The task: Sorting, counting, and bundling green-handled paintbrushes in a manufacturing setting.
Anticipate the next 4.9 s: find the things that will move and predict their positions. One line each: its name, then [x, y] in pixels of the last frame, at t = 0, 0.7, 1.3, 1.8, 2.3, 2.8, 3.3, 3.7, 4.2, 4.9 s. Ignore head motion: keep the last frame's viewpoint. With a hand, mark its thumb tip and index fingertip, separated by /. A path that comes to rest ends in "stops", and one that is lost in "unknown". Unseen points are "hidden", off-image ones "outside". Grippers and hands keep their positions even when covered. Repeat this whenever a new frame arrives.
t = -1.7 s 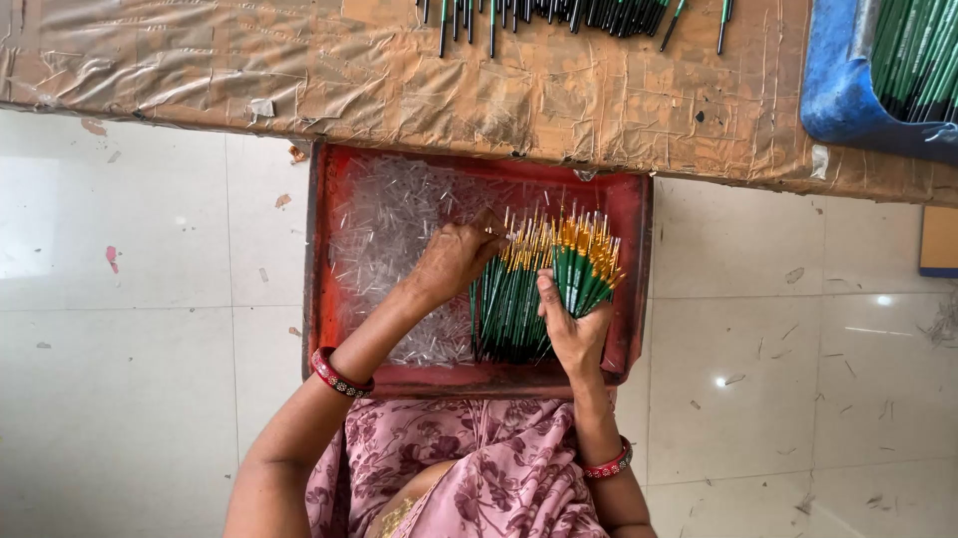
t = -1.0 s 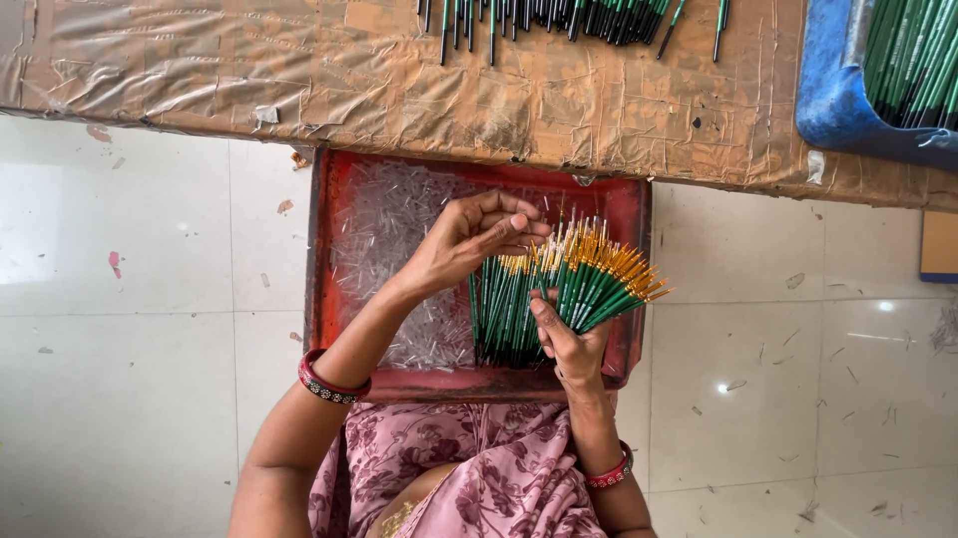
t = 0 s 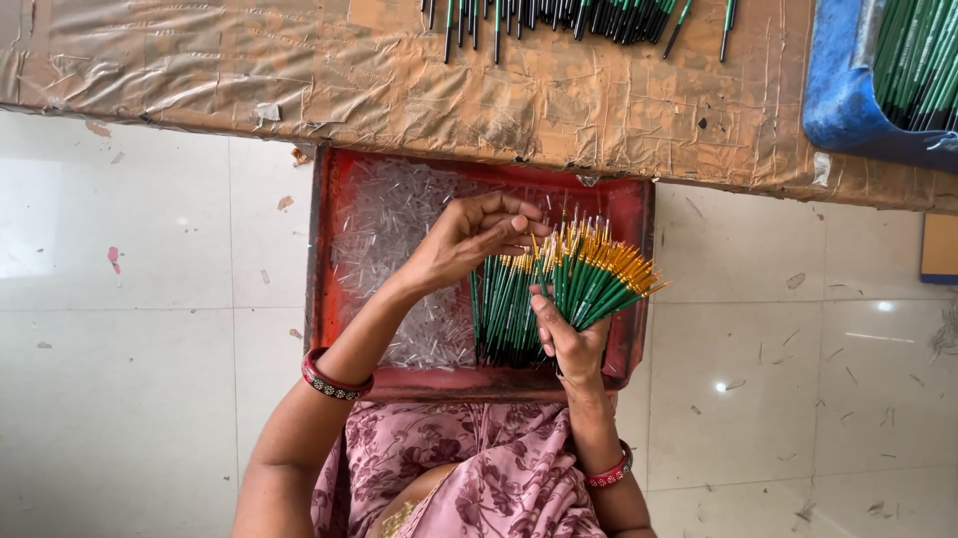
bunch of uncapped green paintbrushes: [590, 291] [558, 271] [581, 267] [560, 266] [531, 268] [918, 305] outside hidden hidden hidden
left hand: [518, 221]/[537, 216] [499, 220]/[487, 215] [431, 245]/[436, 251] [447, 219]/[454, 218] [432, 215]/[436, 213] [509, 285]/[516, 273] [492, 307]/[500, 288] [492, 299]/[484, 288] [519, 311]/[496, 300] [568, 291]/[526, 279]
right hand: [542, 298]/[546, 287] [539, 280]/[540, 285] [548, 269]/[547, 259] [532, 276]/[520, 270] [512, 283]/[504, 298] [864, 255]/[831, 263] outside outside [605, 292]/[619, 287] [558, 300]/[603, 281]

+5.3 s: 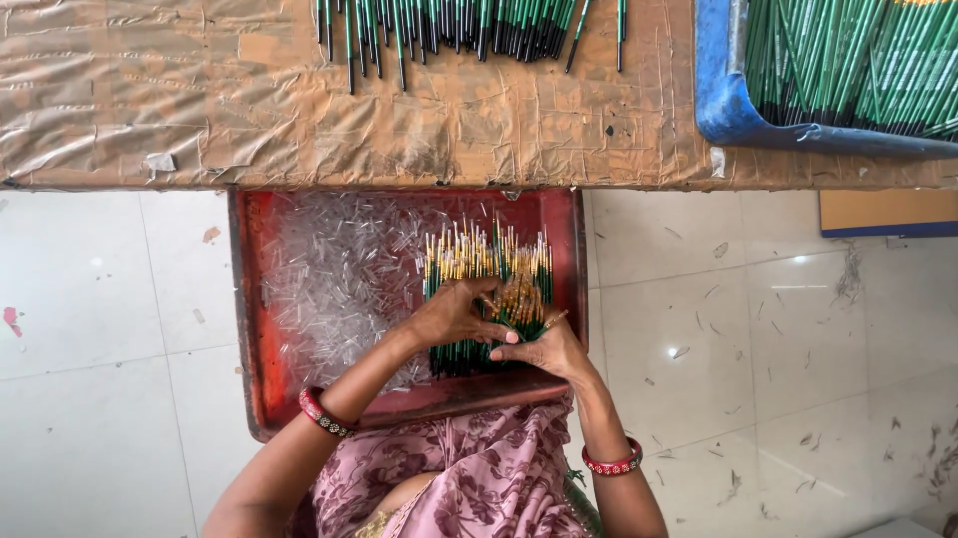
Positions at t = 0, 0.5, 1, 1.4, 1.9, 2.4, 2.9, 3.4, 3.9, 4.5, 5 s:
bundle of capped green paintbrushes: [518, 309] [602, 310] [837, 219] [653, 14] [603, 37] [556, 20] [580, 177] [655, 93] [934, 69] [893, 123] [883, 140]
left hand: [510, 336]/[507, 290] [539, 289]/[533, 285] [665, 253]/[701, 116] [723, 56]/outside [676, 61]/outside [612, 15]/outside [604, 159]/[640, 198] [480, 69]/[511, 86] [455, 70]/[490, 88] [455, 80]/[489, 101] [454, 83]/[481, 123]
right hand: [492, 352]/[498, 321] [562, 320]/[584, 284] [736, 205]/[821, 154] [549, 61]/[625, 3] [505, 91]/[572, 35] [540, 131]/[601, 81] [440, 307]/[470, 301] [618, 45]/[654, 52] outside [903, 121]/[946, 138] [865, 97]/outside

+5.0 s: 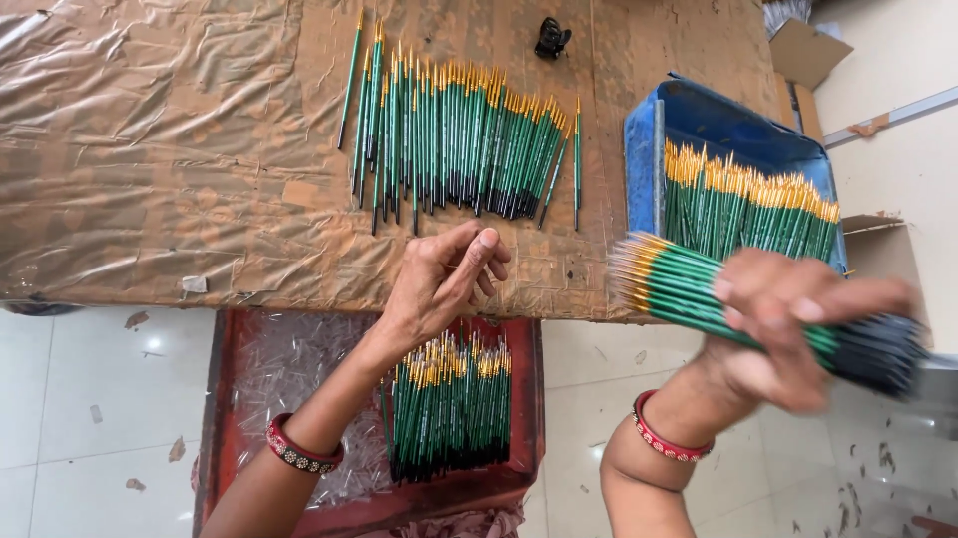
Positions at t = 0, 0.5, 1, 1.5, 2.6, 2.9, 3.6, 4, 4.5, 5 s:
bundle of capped green paintbrushes: [756, 309] [578, 312] [405, 126] outside hidden hidden hidden hidden hidden hidden
bundle of capped green paintbrushes: hidden hidden hidden hidden [448, 375] [466, 364] [496, 368] [485, 404] [456, 384] [471, 355]
left hand: [493, 235]/[502, 259] [522, 301]/[559, 334] [428, 108]/[441, 118] outside [443, 373]/[414, 373] [461, 371]/[436, 368] [483, 415]/[469, 331] [518, 442]/[507, 372] [472, 413]/[478, 356] [478, 392]/[476, 300]
right hand: [744, 285]/[788, 289] [550, 306]/[563, 303] [405, 336]/[433, 298] [502, 337]/[512, 325] [424, 406]/[476, 368] [455, 386]/[487, 361] [464, 389]/[476, 361] [451, 406]/[446, 379] [439, 388]/[430, 368] [441, 381]/[461, 340]

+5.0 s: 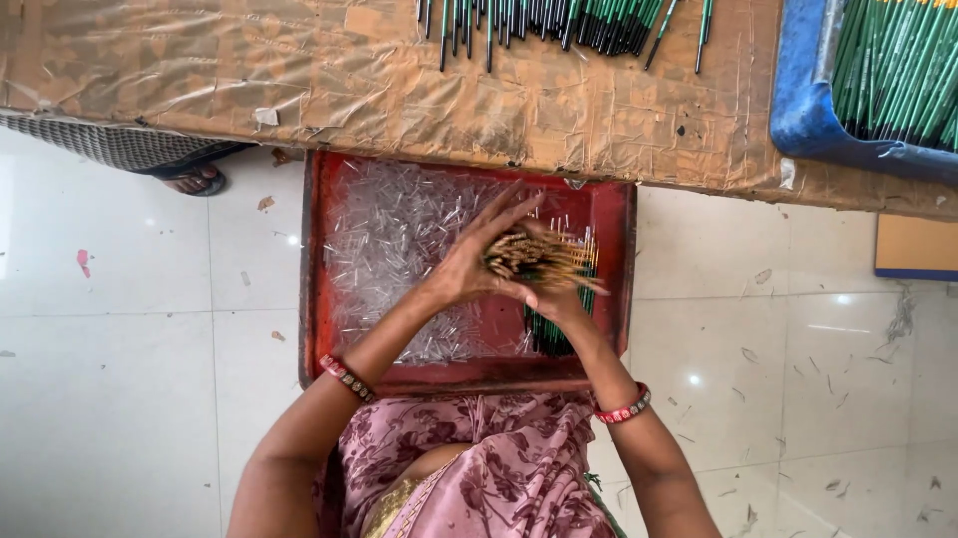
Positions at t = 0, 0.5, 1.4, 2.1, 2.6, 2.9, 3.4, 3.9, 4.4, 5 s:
bundle of capped green paintbrushes: [531, 262] [538, 255] [520, 237] [582, 274] [765, 99] [761, 114] outside [836, 123] [764, 127] [634, 196]
left hand: [535, 301]/[538, 197] [576, 283]/[541, 196] [536, 249]/[527, 207] [578, 319]/[643, 275] [578, 88]/[591, 81] [574, 79]/[579, 74] [564, 64]/[571, 81] [555, 69]/[566, 95] [559, 73]/[568, 95] [584, 181]/[646, 227]
right hand: [500, 288]/[523, 245] [543, 252]/[500, 235] [517, 268]/[512, 235] [488, 364]/[514, 357] [756, 50]/[787, 65] [751, 66]/[782, 74] outside [839, 96]/[888, 103] [752, 94]/[791, 96] [596, 197]/[614, 209]

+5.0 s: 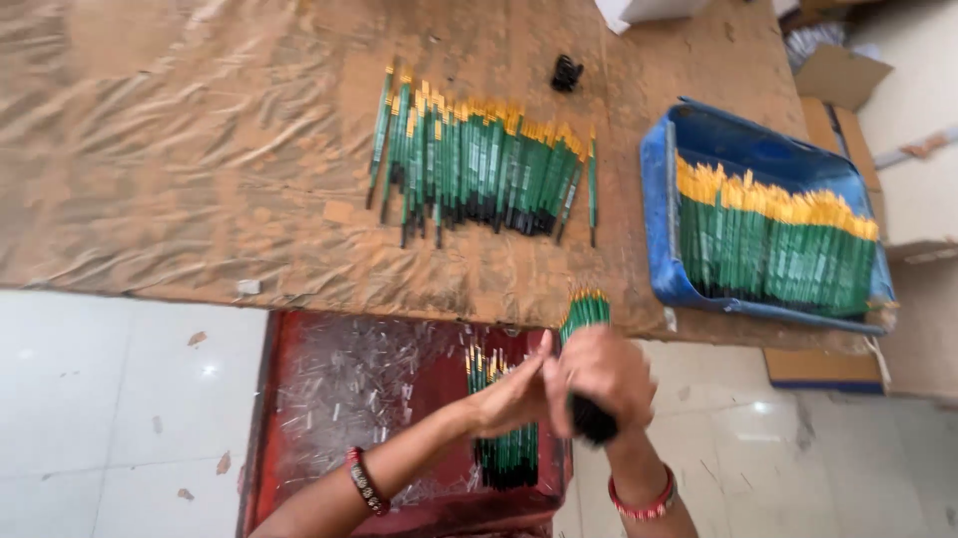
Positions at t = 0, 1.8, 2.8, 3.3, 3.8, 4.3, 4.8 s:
small bundle of capped green paintbrushes: [504, 426] [507, 412] [546, 464] [526, 420] [511, 395] [500, 403] [539, 404]
left hand: [546, 338]/[597, 377] [472, 246]/[437, 183] [475, 492]/[487, 483] [530, 494]/[547, 387] [515, 431]/[526, 376] [513, 450]/[523, 354] [475, 500]/[476, 473]
right hand: [559, 362]/[574, 374] [484, 408]/[545, 371] [528, 461]/[538, 455] [503, 413]/[517, 402] [500, 414]/[519, 388] [479, 411]/[488, 383] [501, 394]/[509, 387]

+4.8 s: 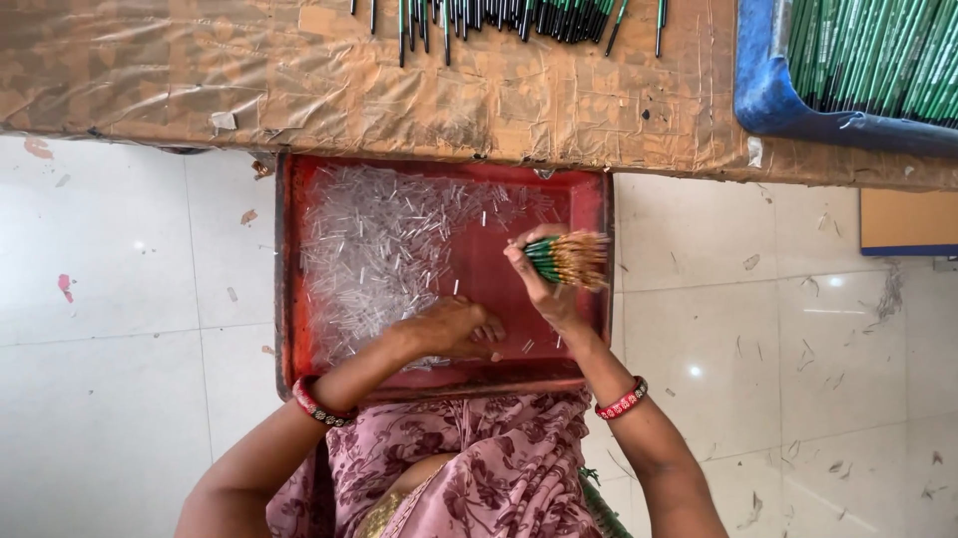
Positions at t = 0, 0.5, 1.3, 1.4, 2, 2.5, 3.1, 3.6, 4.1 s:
small bundle of capped green paintbrushes: [560, 260] [521, 260] [498, 250] [529, 255] outside [721, 57] [740, 68] [650, 111] [326, 32]
left hand: [497, 358]/[499, 335] [562, 282]/[533, 215] [523, 275]/[536, 210] [534, 295]/[561, 235] [565, 167]/[639, 202] [549, 218]/[574, 243] [551, 241]/[564, 260] [550, 217]/[600, 238] [381, 13]/[378, 25]
right hand: [513, 252]/[522, 244] [517, 257]/[483, 239] [513, 320]/[525, 323] [492, 348]/[493, 346] [757, 218]/[826, 286] [720, 13]/[755, 34] [764, 40]/[809, 49] [613, 94]/[640, 122] [387, 295]/[394, 292]

